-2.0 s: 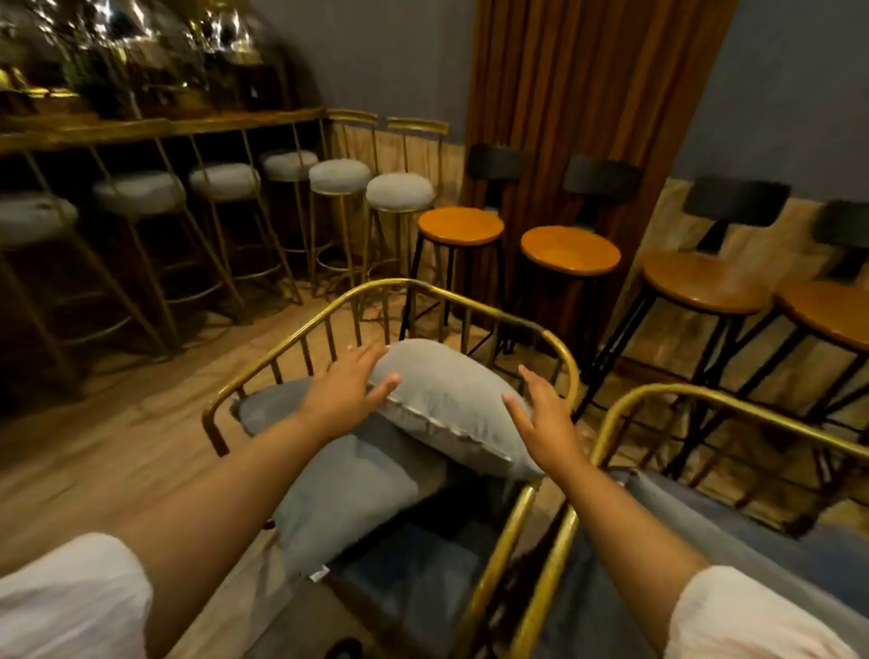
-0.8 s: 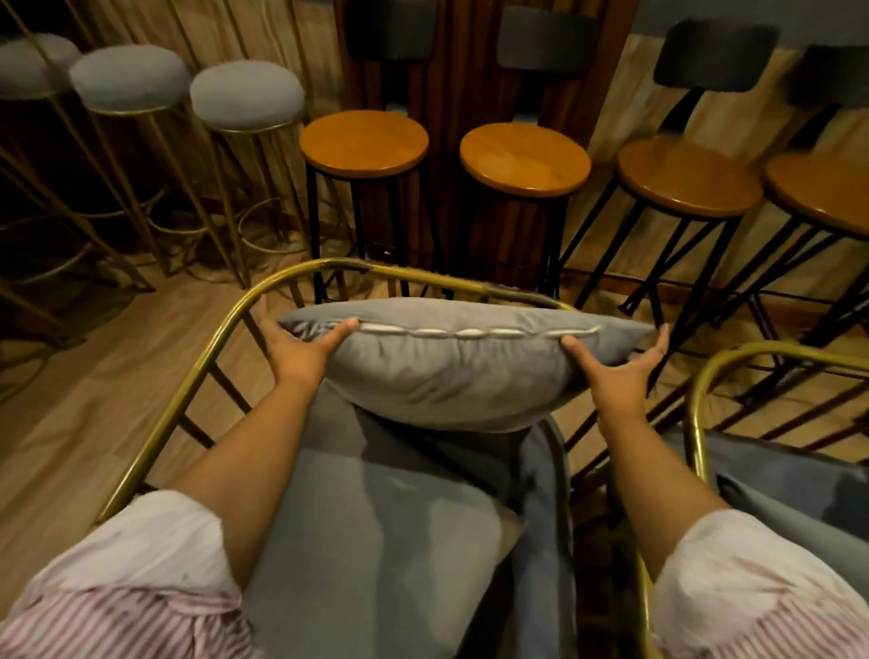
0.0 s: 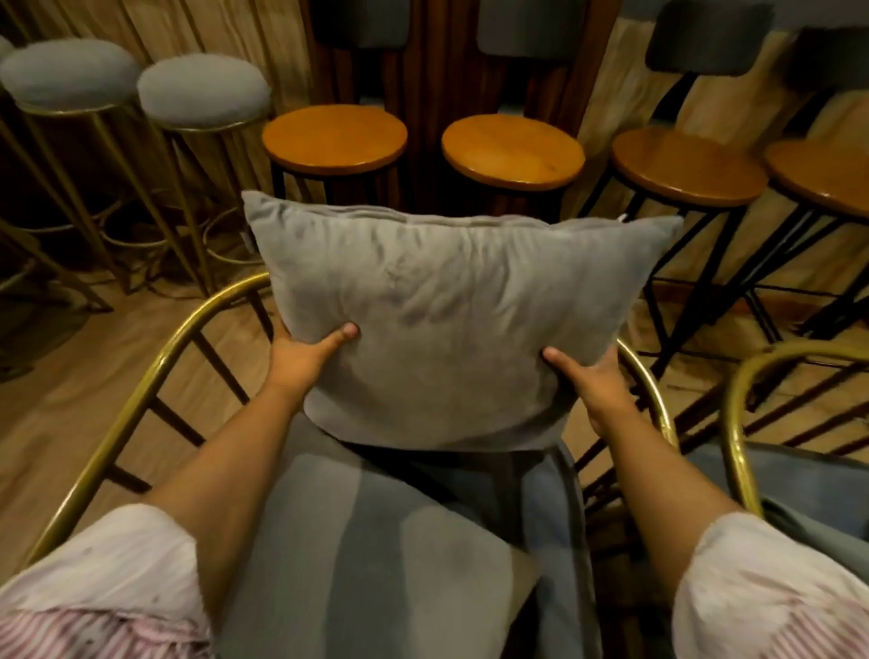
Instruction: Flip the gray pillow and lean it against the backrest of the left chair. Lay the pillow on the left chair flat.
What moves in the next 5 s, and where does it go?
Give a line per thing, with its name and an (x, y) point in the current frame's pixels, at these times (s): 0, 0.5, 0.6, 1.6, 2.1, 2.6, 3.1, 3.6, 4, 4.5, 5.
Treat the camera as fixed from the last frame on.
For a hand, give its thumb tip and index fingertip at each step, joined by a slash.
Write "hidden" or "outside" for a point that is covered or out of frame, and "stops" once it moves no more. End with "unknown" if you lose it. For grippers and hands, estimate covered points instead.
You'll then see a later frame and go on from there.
gray pillow with wavy zipper seam: (448, 326) (560, 287) (638, 371) outside outside outside stops
plain gray square pillow: (373, 557) (373, 557) (373, 557) (373, 557) (373, 557) (373, 557) (373, 557) (373, 557) (342, 604) (389, 621) (390, 619)
left hand: (362, 326)/(303, 306) (369, 126)/(264, 132) (496, 141)/(343, 176) outside outside outside outside (186, 658)/(159, 617) (195, 557)/(151, 540) (241, 627)/(194, 581) (257, 658)/(210, 601)
right hand: (537, 352)/(589, 320) outside outside outside outside outside outside (441, 649)/(494, 614) (442, 601)/(508, 582) (484, 570)/(545, 532) (486, 625)/(533, 583)

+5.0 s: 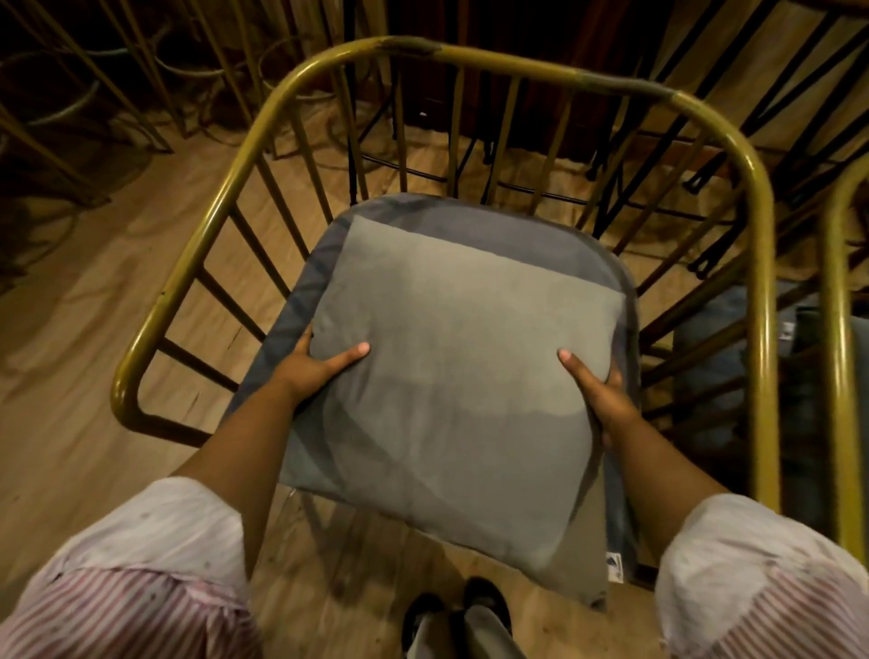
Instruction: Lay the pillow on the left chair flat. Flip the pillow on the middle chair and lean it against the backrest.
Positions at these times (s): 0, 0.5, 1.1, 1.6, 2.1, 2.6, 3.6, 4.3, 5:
plain gray square pillow: (455, 387) (464, 386) (463, 353) stops
left hand: (371, 347)/(321, 324) (386, 352)/(331, 333) (478, 362)/(430, 310) outside unknown
right hand: (561, 352)/(598, 344) (563, 360)/(610, 345) (605, 400)/(624, 382) outside unknown

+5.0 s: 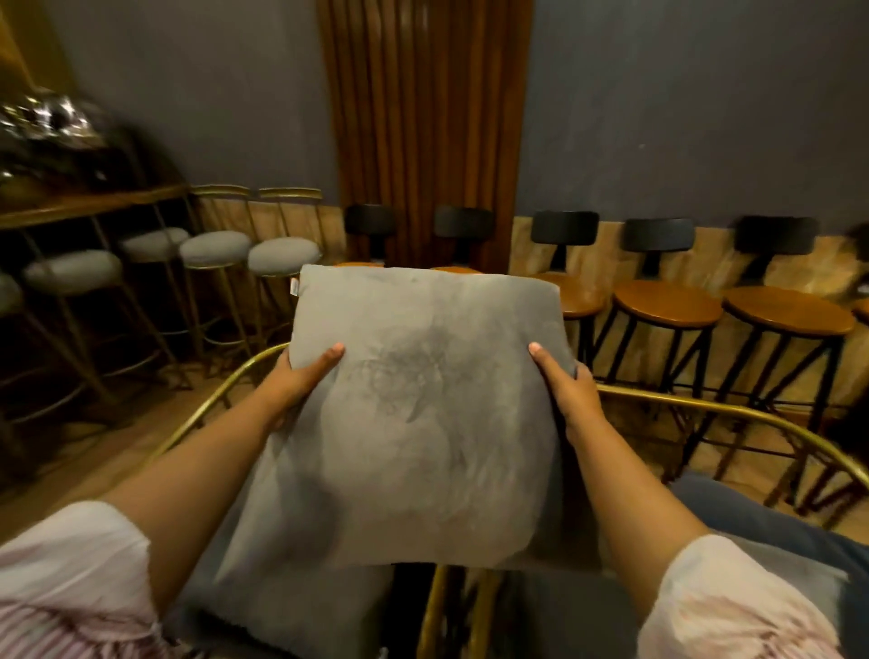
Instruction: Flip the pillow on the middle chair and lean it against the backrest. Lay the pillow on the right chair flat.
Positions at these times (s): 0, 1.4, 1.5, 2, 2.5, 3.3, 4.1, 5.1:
gray pillow with wavy zipper seam: (421, 414) (359, 358) (357, 369) (364, 379) (368, 365) stops
gray pillow with small dark spot: (584, 611) (584, 611) (584, 611) (584, 611) (584, 611) (584, 611) outside (544, 514)
left hand: (341, 342)/(320, 340) (322, 362)/(299, 346) (320, 373)/(302, 357) (329, 379)/(304, 368) (351, 379)/(349, 379) (588, 531)/(562, 517) (587, 531)/(539, 521) (491, 408)/(432, 380)
right hand: (531, 342)/(554, 351) (385, 375)/(432, 368) (382, 387)/(428, 382) (394, 403)/(431, 397) (414, 410)/(428, 415) (728, 593)/(779, 590) (774, 636)/outside (687, 451)/(697, 462)

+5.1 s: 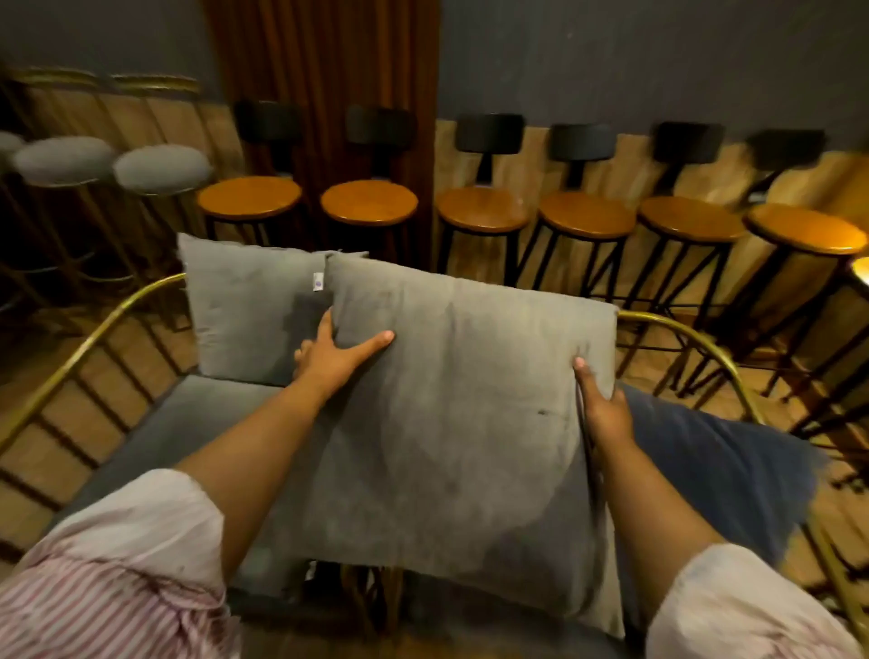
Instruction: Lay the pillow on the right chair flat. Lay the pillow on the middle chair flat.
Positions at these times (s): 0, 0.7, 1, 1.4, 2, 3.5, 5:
gray pillow with small dark spot: (455, 428) (208, 426) (216, 439) (235, 425) stops
dark blue pillow: (713, 469) (713, 469) (713, 469) (713, 469) (713, 469) (621, 503) (585, 552)
left hand: (390, 331)/(329, 305) (128, 341)/(88, 337) (184, 397)/(165, 368) (203, 386)/(186, 371) (500, 444)/(487, 426) (557, 438)/(517, 450) (554, 488)/(509, 452)
right hand: (581, 358)/(591, 367) (293, 347)/(329, 358) (276, 370)/(316, 358) (286, 391)/(309, 383) (586, 485)/(596, 474) (714, 468)/(763, 464) (680, 495)/(701, 489)

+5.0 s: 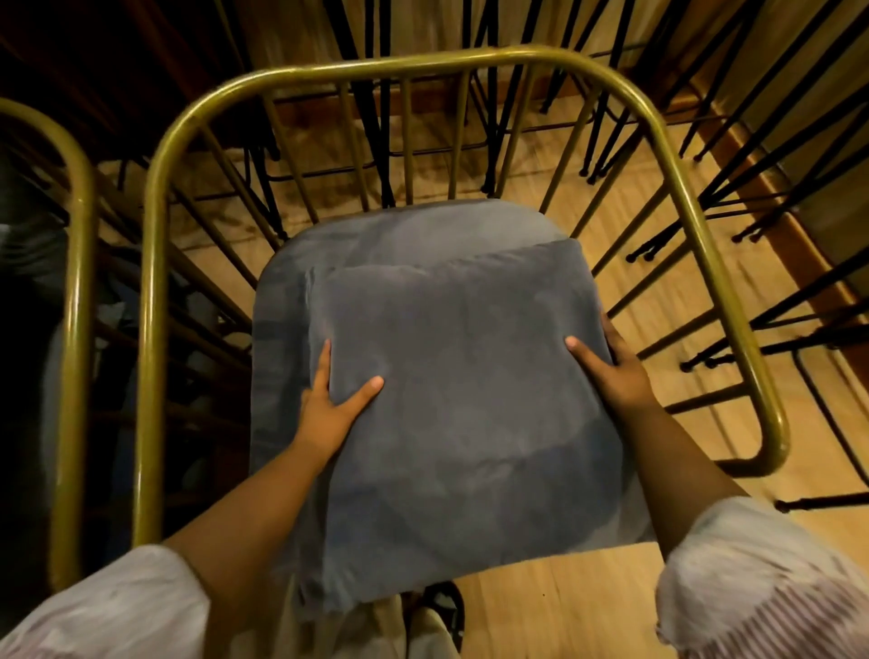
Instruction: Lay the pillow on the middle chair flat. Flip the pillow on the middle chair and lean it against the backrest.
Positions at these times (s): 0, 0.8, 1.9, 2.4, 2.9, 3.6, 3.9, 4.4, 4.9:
gray pillow with small dark spot: outside outside outside outside outside (319, 243) (378, 15) (413, 46) (428, 125)
dark blue pillow: (468, 414) (462, 370) stops
left hand: (384, 379)/(327, 336) (248, 470)/(237, 425) outside outside outside outside outside (339, 79)/outside (361, 160)/(270, 74)
right hand: (567, 333)/(597, 309) (360, 346)/(381, 337) outside outside outside (542, 60)/(595, 77) outside (508, 51)/(580, 2) (516, 133)/(574, 82)

